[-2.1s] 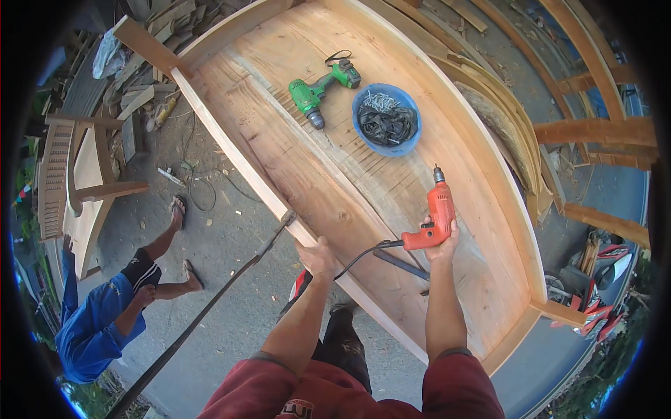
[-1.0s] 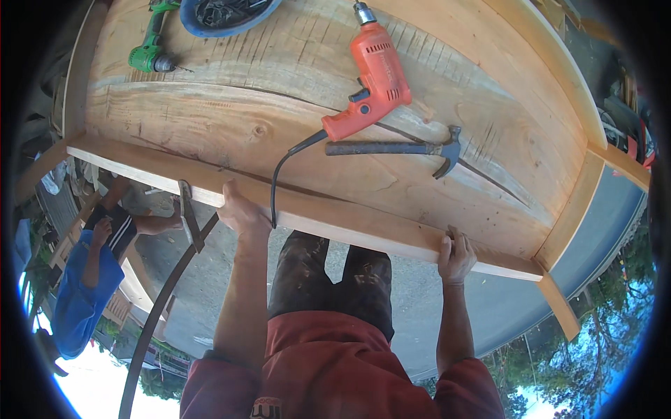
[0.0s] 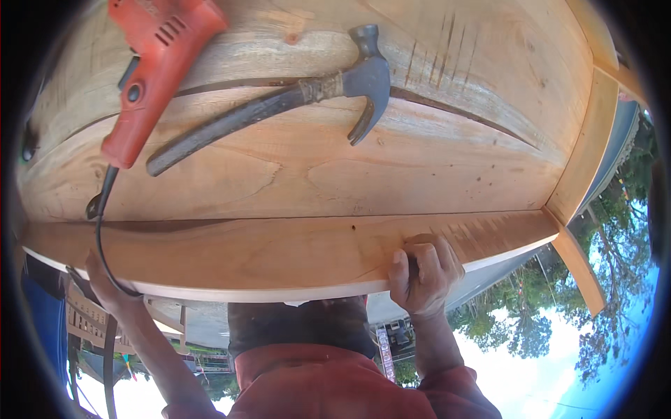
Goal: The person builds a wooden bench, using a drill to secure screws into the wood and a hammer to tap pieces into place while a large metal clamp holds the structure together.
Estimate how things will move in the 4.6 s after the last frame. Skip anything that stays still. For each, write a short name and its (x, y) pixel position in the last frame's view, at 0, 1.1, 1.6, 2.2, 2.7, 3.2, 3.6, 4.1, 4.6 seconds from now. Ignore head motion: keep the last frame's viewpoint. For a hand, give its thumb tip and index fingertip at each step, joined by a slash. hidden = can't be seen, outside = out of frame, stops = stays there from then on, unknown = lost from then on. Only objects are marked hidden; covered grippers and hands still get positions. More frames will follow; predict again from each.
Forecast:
claw hammer: (288, 100) (312, 344) (164, 282) (193, 370) (325, 371) (377, 352) (388, 359) (423, 355) (449, 344)
long metal bar clamp: (109, 356) hidden hidden hidden hidden outside outside outside outside
right hand: (403, 250)/(417, 249) (311, 333)/(296, 318) (161, 271)/(164, 271) (173, 359)/(176, 347) (289, 360)/(290, 346) (365, 340)/(363, 338) (378, 352)/(375, 345) (417, 349)/(412, 343) (435, 340)/(432, 335)

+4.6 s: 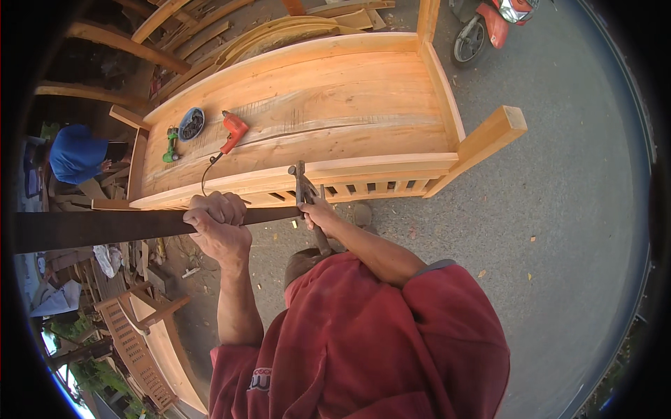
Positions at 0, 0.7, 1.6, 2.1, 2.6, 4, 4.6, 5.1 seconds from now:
claw hammer: (311, 209) (329, 178) (310, 202) (306, 204) (325, 205) (343, 185) (366, 122) (341, 136)
long metal bar clamp: (173, 222) (178, 184) (177, 200) (176, 199) (176, 195) (274, 47) (357, 226) (357, 226)
left hand: (179, 212)/(212, 220) (182, 169)/(211, 190) (193, 166)/(217, 193) (187, 168)/(211, 188) (188, 166)/(210, 186) (227, 124)/(240, 141) (266, 205)/(238, 188) (248, 215)/(244, 215)
right hand: (297, 203)/(302, 209) (338, 200)/(339, 176) (327, 213)/(325, 197) (329, 215)/(330, 204) (338, 211)/(340, 204) (350, 198)/(352, 186) (356, 127)/(359, 128) (353, 132)/(353, 128)

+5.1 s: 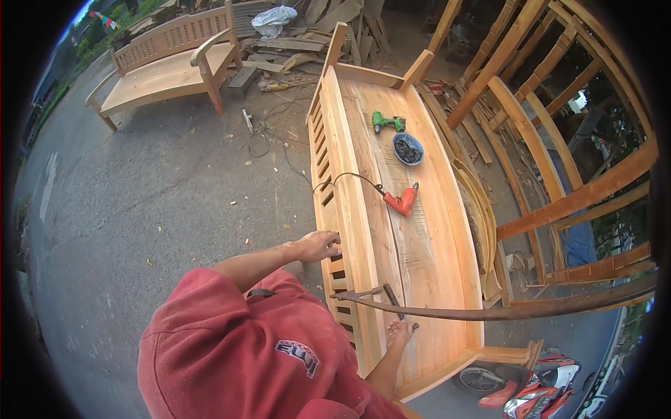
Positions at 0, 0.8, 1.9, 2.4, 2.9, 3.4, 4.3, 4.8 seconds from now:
blue bowl of screws: (408, 149) (408, 149) (408, 149) (408, 149) (408, 149) (408, 149) (424, 158) (430, 179)
left hand: (339, 252)/(335, 242) (387, 170)/(385, 167) (403, 144)/(401, 145) (404, 144)/(401, 143) (405, 141)/(403, 142) (391, 159)/(390, 160) (419, 172)/(417, 172) (423, 196)/(423, 195)
right hand: (402, 321)/(404, 318) (303, 296)/(306, 299) (348, 212)/(356, 218) (348, 211)/(355, 218) (348, 213)/(354, 218) (350, 212)/(355, 217) (349, 205)/(351, 214) (350, 202)/(352, 211)

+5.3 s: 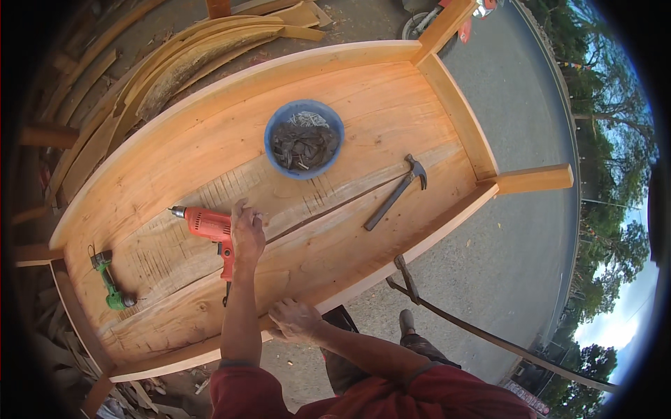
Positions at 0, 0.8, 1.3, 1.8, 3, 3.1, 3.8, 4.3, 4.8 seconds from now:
orange corded drill: (213, 227) (252, 285) (397, 332) (556, 230) hidden hidden outside (450, 110) (440, 127)
left hand: (255, 218)/(256, 217) (303, 372)/(302, 369) (438, 386)/(439, 381) (468, 347)/(464, 345) (510, 265)/(506, 266) (509, 259)/(505, 260) (532, 241)/(532, 239) (472, 192)/(469, 190) (418, 187)/(415, 183)
right hand: (273, 330)/(279, 317) (295, 333)/(277, 324) (438, 353)/(426, 349) (588, 284)/(581, 275) unknown

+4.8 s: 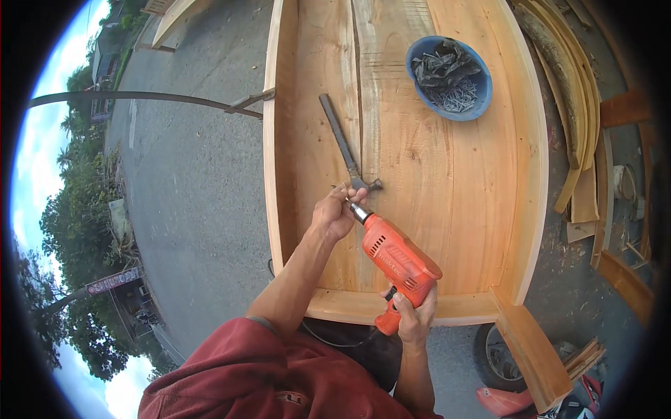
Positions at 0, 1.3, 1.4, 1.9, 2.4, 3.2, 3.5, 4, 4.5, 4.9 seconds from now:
orange corded drill: (399, 262) (374, 84) (358, 63) (332, 32) (327, 30) (306, 30) (305, 21) (306, 26) (309, 23) (304, 25)
left hand: (340, 188)/(347, 187) (314, 79)/(322, 74) (309, 68)/(315, 63) (298, 55)/(301, 48) (301, 56)/(303, 49) (297, 61)/(298, 51) (271, 46)/(278, 43) (282, 41)/(285, 58) stops
right hand: (398, 295)/(413, 273) (388, 105)/(394, 86) (373, 81)/(378, 63) (344, 38)/(347, 28) (341, 34)/(343, 24) (319, 34)/(321, 22) (312, 24)/(314, 9) (317, 26)/(319, 12) (321, 26)/(320, 11) (319, 24)/(311, 10)

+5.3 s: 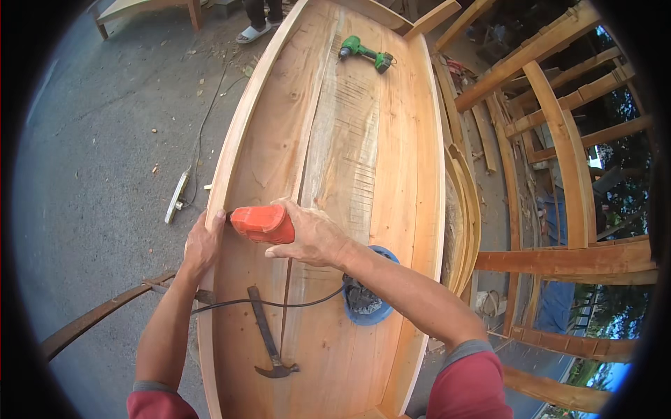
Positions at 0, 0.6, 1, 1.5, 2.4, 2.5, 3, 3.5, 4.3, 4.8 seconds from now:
orange corded drill: (262, 223) (266, 223) (261, 229) (267, 222) (282, 225) (282, 219) (281, 210) (318, 317) (336, 362) (336, 362)
left hand: (223, 211)/(213, 212) (231, 210)/(215, 210) (226, 213)/(211, 212) (224, 210)/(213, 213) (236, 209)/(216, 207) (242, 206)/(224, 205) (240, 203)/(226, 208) (235, 206)/(221, 215) (227, 201)/(205, 203) (223, 199)/(199, 199)
right hand: (281, 249)/(282, 212) (279, 244)/(280, 210) (281, 244)/(272, 208) (285, 241)/(275, 209) (303, 242)/(286, 209) (305, 240)/(292, 206) (303, 230)/(287, 199) (317, 317)/(313, 305) (392, 313)/(392, 306) (371, 299)/(373, 294)

